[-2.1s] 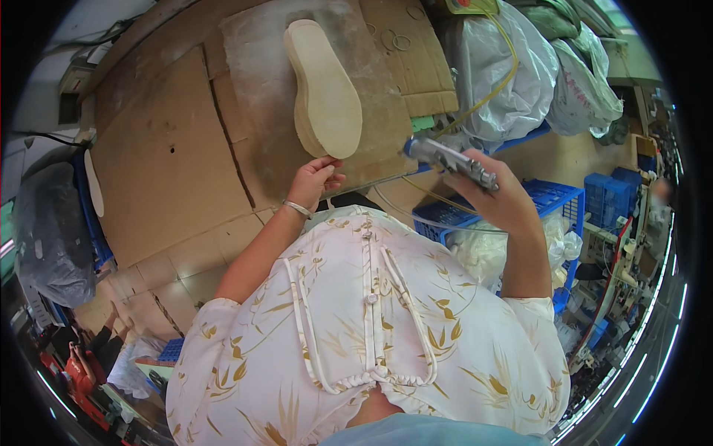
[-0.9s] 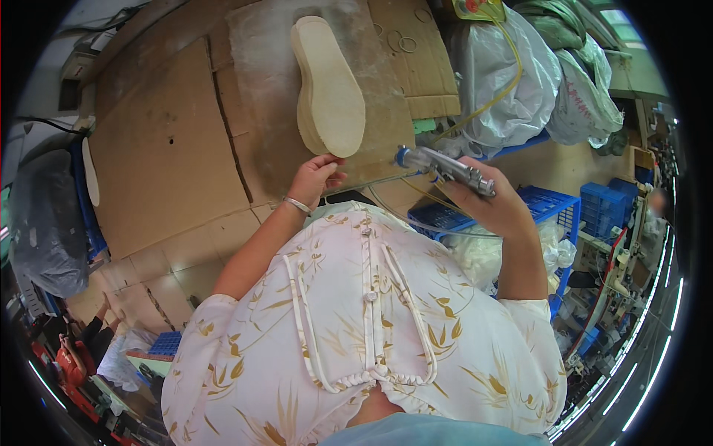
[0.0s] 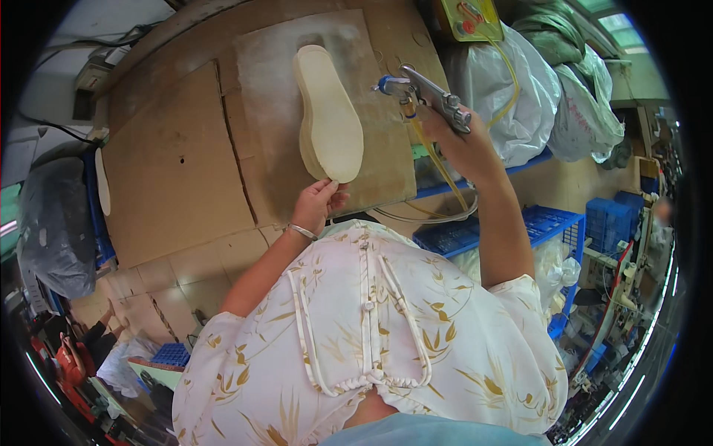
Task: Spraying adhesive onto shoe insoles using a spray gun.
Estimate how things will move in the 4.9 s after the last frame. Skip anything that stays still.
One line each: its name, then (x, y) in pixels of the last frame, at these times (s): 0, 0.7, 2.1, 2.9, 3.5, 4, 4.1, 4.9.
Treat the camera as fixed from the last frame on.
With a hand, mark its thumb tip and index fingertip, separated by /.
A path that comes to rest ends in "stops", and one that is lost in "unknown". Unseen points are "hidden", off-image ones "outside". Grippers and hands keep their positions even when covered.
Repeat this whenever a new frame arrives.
metal spray gun with blue nozzle: (426, 96) (398, 111) (257, 165) (415, 125) (402, 70) (406, 70) (408, 72) (424, 108)
cream shoe insole: (332, 114) (174, 103) (105, 183) stops
left hand: (335, 182)/(343, 181) (176, 149)/(184, 141) (118, 217)/(118, 213) (302, 180)/(304, 180) (332, 166)/(328, 176) (331, 165)/(329, 174) (331, 165)/(328, 173) (339, 174)/(343, 181)
right hand: (424, 118)/(423, 120) (411, 124)/(399, 124) (255, 175)/(263, 178) (409, 144)/(405, 145) (396, 86)/(397, 97) (400, 88)/(401, 98) (403, 86)/(404, 97) (418, 129)/(424, 136)

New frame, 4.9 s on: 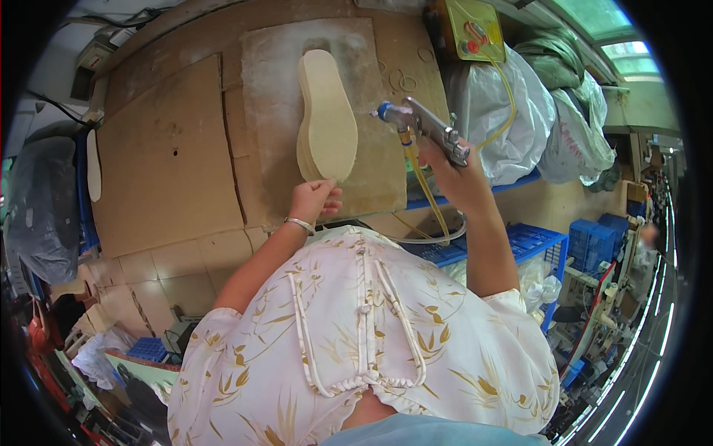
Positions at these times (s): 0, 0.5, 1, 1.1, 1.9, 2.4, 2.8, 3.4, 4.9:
metal spray gun with blue nozzle: (427, 125) (432, 136) (433, 146) (431, 157) (421, 193) (420, 177) (426, 179) (445, 132) (429, 107)
left hand: (332, 180)/(335, 188) (339, 183)/(342, 190) (339, 184)/(342, 188) (338, 186)/(340, 189) (292, 195)/(288, 192) (298, 197)/(295, 191) unknown
right hand: (419, 146)/(424, 153) (426, 159)/(427, 160) (427, 170)/(427, 168) (426, 177)/(428, 175) (424, 209)/(429, 202) (422, 190)/(424, 185) (429, 195)/(432, 191) (442, 155)/(441, 151) (427, 127)/(428, 130)

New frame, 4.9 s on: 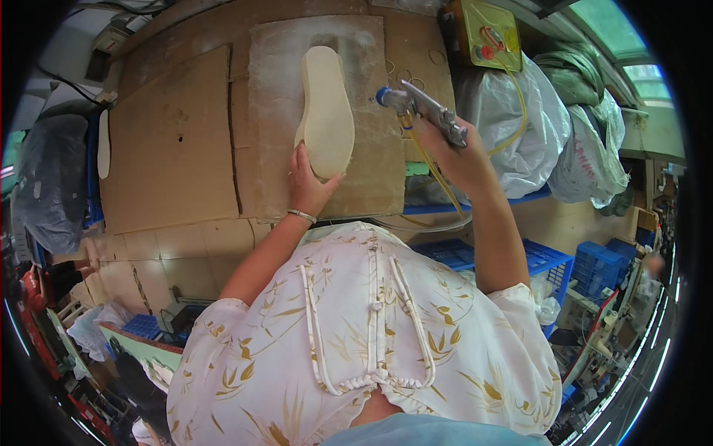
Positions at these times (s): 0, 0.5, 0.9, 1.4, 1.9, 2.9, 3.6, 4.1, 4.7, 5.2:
metal spray gun with blue nozzle: (424, 109) (452, 155) (418, 158) (322, 157) (270, 162) (378, 127) (405, 83) (405, 104) (407, 112) (408, 125)
cream shoe insole: (329, 113) (329, 112) (278, 110) (110, 126) (99, 139) (105, 142) stops
left hand: (339, 176)/(301, 143) (320, 160)/(308, 150) (253, 153)/(256, 136) (119, 156)/(118, 147) (111, 158)/(110, 153) (149, 167)/(150, 162) (231, 200)/(231, 193) (253, 185)/(255, 178) (268, 186)/(271, 179) (285, 187)/(281, 174)
right hand: (420, 130)/(422, 134) (451, 169)/(442, 177) (423, 170)/(415, 178) (323, 167)/(323, 166) (268, 171)/(276, 172) (365, 140)/(368, 149) (396, 95)/(395, 104) (394, 118)/(397, 129) (396, 129)/(399, 141) (398, 141)/(401, 155)

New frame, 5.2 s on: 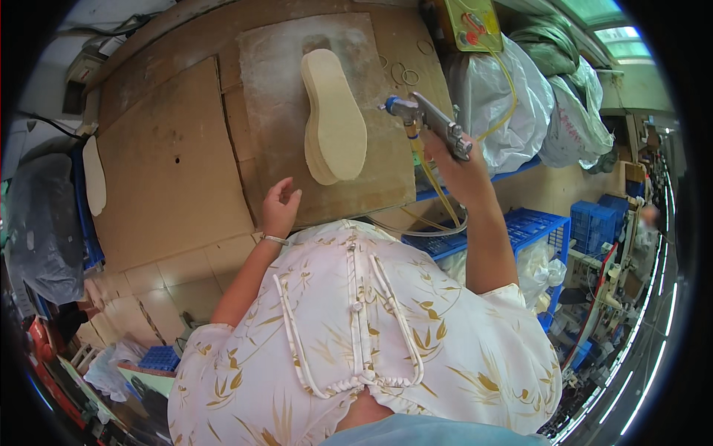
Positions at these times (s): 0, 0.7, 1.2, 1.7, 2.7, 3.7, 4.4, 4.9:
metal spray gun with blue nozzle: (431, 120) (437, 165) (437, 183) (436, 195) (455, 138) (437, 101) (445, 95) (446, 144)
left hand: (297, 193)/(290, 181) (325, 194)/(303, 169) (324, 200)/(303, 175) (322, 202)/(300, 178) (323, 199)/(299, 175) (343, 190)/(308, 158) (350, 179)/(313, 149) (349, 178)/(313, 150)
right hand: (425, 136)/(427, 149) (433, 183)/(435, 180) (437, 196)/(439, 196) (437, 212)/(442, 208) (452, 160)/(451, 158) (436, 125)/(435, 127) (441, 111)/(444, 120) (447, 165)/(445, 163)

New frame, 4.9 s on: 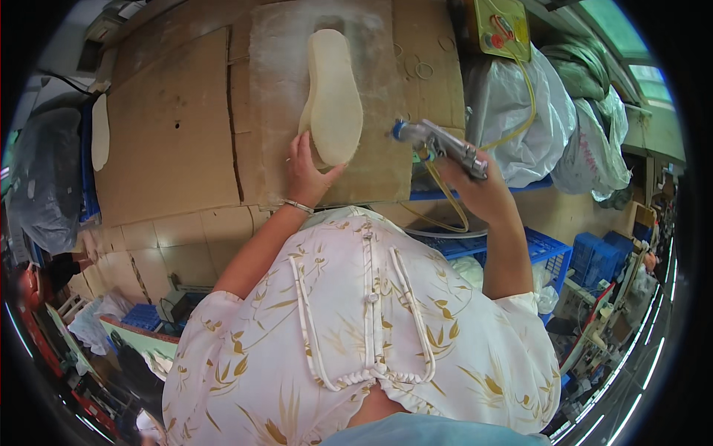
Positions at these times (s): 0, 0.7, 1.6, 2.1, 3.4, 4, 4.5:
metal spray gun with blue nozzle: (441, 144) (448, 142) (469, 123) (433, 137) (292, 151) (422, 130) (432, 139)
cream shoe insole: (335, 98) (335, 98) (336, 98) (263, 87) (117, 117) (100, 131) (100, 131)
left hand: (341, 165)/(307, 132) (343, 163)/(310, 129) (336, 157)/(318, 136) (251, 132)/(258, 108) (120, 153)/(119, 151) (294, 136)/(282, 122) (342, 114)/(321, 116)
right hand: (438, 166)/(438, 164) (442, 163)/(446, 165) (459, 145)/(452, 144) (440, 154)/(430, 150) (277, 163)/(287, 166) (409, 141)/(405, 143) (423, 149)/(417, 155)

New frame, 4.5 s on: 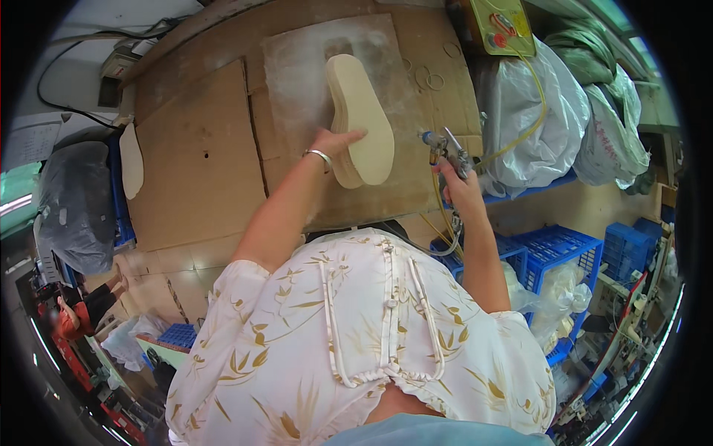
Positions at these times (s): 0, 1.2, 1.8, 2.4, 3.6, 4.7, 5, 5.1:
metal spray gun with blue nozzle: (450, 149) (432, 147) (435, 151) (422, 143) (403, 128) (409, 131) (410, 141) (413, 133)
stack of cream insoles: (355, 123) (258, 148) (262, 154) stops
cream shoe insole: (365, 119) (271, 151) (324, 142) (347, 115) (341, 117) stops
left hand: (363, 134)/(344, 137) (291, 174)/(253, 149) (309, 161)/(308, 146) (351, 155)/(346, 157) (347, 165)/(350, 170) unknown
right hand: (442, 160)/(437, 166) (428, 158)/(426, 168) (429, 165)/(426, 171) (417, 161)/(414, 162) (393, 143)/(404, 150) (400, 148)/(410, 155) (401, 159)/(410, 164) (403, 152)/(413, 157)

